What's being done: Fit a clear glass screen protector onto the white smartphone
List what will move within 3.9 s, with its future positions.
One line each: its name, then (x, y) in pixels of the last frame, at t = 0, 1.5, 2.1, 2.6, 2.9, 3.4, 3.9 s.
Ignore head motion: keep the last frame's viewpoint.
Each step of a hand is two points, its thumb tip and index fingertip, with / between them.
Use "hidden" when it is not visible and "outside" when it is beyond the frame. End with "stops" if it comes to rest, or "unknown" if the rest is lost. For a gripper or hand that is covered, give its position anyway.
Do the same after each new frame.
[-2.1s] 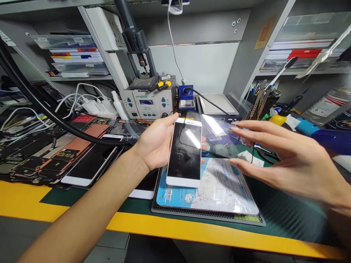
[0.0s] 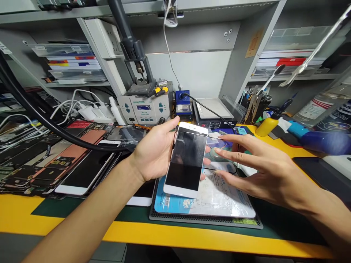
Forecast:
white smartphone: (186, 159) (189, 157) (184, 152) (182, 146) (175, 140) (160, 132) (153, 127)
clear glass screen protector: (205, 152) (208, 152) (199, 152) (195, 155) (198, 156) (201, 157) (209, 147)
left hand: (180, 122)/(208, 134) (171, 122)/(199, 127) (166, 118)/(193, 121) (158, 117)/(185, 115) (148, 114)/(179, 110) (132, 111)/(156, 104) (123, 110)/(147, 99)
right hand: (225, 171)/(217, 155) (222, 168)/(219, 151) (215, 172)/(209, 154) (208, 178)/(205, 157) (211, 179)/(205, 158) (216, 178)/(210, 161) (228, 168)/(224, 152)

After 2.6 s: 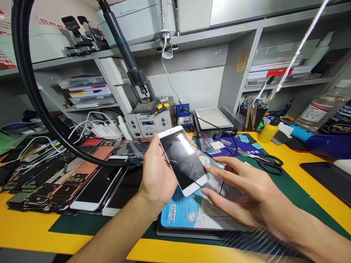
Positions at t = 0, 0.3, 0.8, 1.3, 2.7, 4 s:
white smartphone: (183, 159) (177, 154) (163, 146) (157, 143) (184, 156) (198, 178)
clear glass screen protector: (196, 167) (199, 167) (202, 168) (208, 159) (187, 158) (199, 175)
left hand: (161, 134)/(184, 130) (152, 132)/(178, 126) (138, 130)/(159, 122) (130, 130)/(150, 119) (160, 136)/(187, 133) (167, 169)/(184, 165)
right hand: (211, 189)/(206, 169) (213, 190)/(206, 170) (218, 189)/(211, 172) (227, 179)/(222, 163) (198, 185)/(198, 163) (224, 199)/(210, 164)

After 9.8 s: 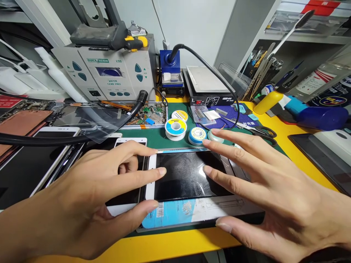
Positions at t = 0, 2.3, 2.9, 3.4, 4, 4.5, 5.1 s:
white smartphone: (189, 175) (195, 176) (237, 127) (251, 150) (242, 158) (238, 159) (239, 164)
clear glass screen protector: (192, 175) (195, 176) (237, 127) (251, 150) (242, 158) (238, 159) (239, 164)
left hand: (141, 196)/(162, 175) (146, 196)/(156, 140) unknown
right hand: (229, 212)/(208, 177) (226, 171)/(209, 158) (293, 160)/(265, 148) (294, 221)/(256, 176) (266, 213)/(254, 182) (265, 218)/(231, 172) (264, 212)/(247, 186)

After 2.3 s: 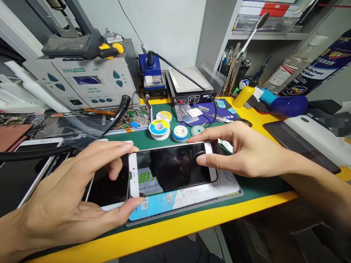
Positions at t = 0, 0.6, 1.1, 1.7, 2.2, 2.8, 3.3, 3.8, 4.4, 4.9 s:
white smartphone: (173, 169) (189, 123) (205, 141) (200, 148) (198, 149) (198, 153) (198, 153) (209, 159) (213, 166) (215, 167)
clear glass screen protector: (173, 169) (189, 123) (205, 141) (200, 148) (198, 149) (198, 153) (198, 153) (209, 159) (212, 165) (215, 165)
left hand: (131, 193)/(133, 141) (214, 151)/(189, 125) (224, 154)/(211, 141) (204, 141)/(194, 164) (208, 153)/(206, 146) (181, 121)/(183, 156) (207, 155)/(203, 142) (211, 168)/(217, 138) (222, 179)/(218, 154) (220, 178)/(215, 145)
right hand: (198, 161)/(186, 152) (226, 144)/(222, 138) (229, 189)/(213, 161) (216, 188)/(212, 166) (215, 192)/(195, 161) (213, 187)/(208, 170) (217, 193)/(212, 168) (215, 149)/(210, 166) (204, 155)/(204, 160) (226, 131)/(230, 158)

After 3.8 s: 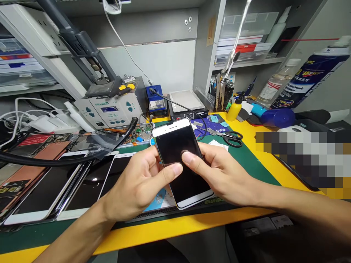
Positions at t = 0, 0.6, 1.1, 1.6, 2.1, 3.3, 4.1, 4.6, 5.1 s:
white smartphone: (182, 163) (185, 169) (187, 169) (190, 172) (188, 172) (183, 171) stops
clear glass screen protector: (182, 163) (185, 168) (187, 168) (190, 171) (188, 170) (183, 170) stops
left hand: (182, 169)/(189, 148) (190, 178)/(191, 160) (189, 177)/(192, 154) (195, 184)/(197, 162) (189, 172)/(195, 156) (187, 172)/(192, 152) (193, 176)/(195, 156) (189, 176)/(195, 153) (188, 173)/(192, 154)
right hand: (183, 155)/(186, 169) (176, 159)/(182, 164) (189, 142)/(203, 163) (182, 156)/(182, 158) (198, 141)/(203, 157) (187, 157)/(199, 165) (188, 166)/(202, 167) (189, 161)/(198, 167) (190, 162)/(203, 169)

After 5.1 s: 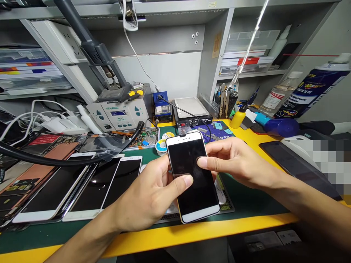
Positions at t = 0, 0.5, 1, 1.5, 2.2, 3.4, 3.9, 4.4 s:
left hand: (196, 179)/(199, 160) (197, 180)/(200, 163) (199, 183)/(194, 173) (198, 179)/(191, 173) (201, 183)/(192, 172) (186, 161)/(194, 168) (196, 171)/(191, 153) (198, 200)/(190, 151)
right hand: (199, 167)/(210, 175) (199, 168)/(208, 175) (197, 169)/(206, 176) (199, 167)/(205, 174) (198, 164)/(202, 175) (199, 164)/(213, 171) (194, 164)/(212, 171) (197, 159)/(213, 169)

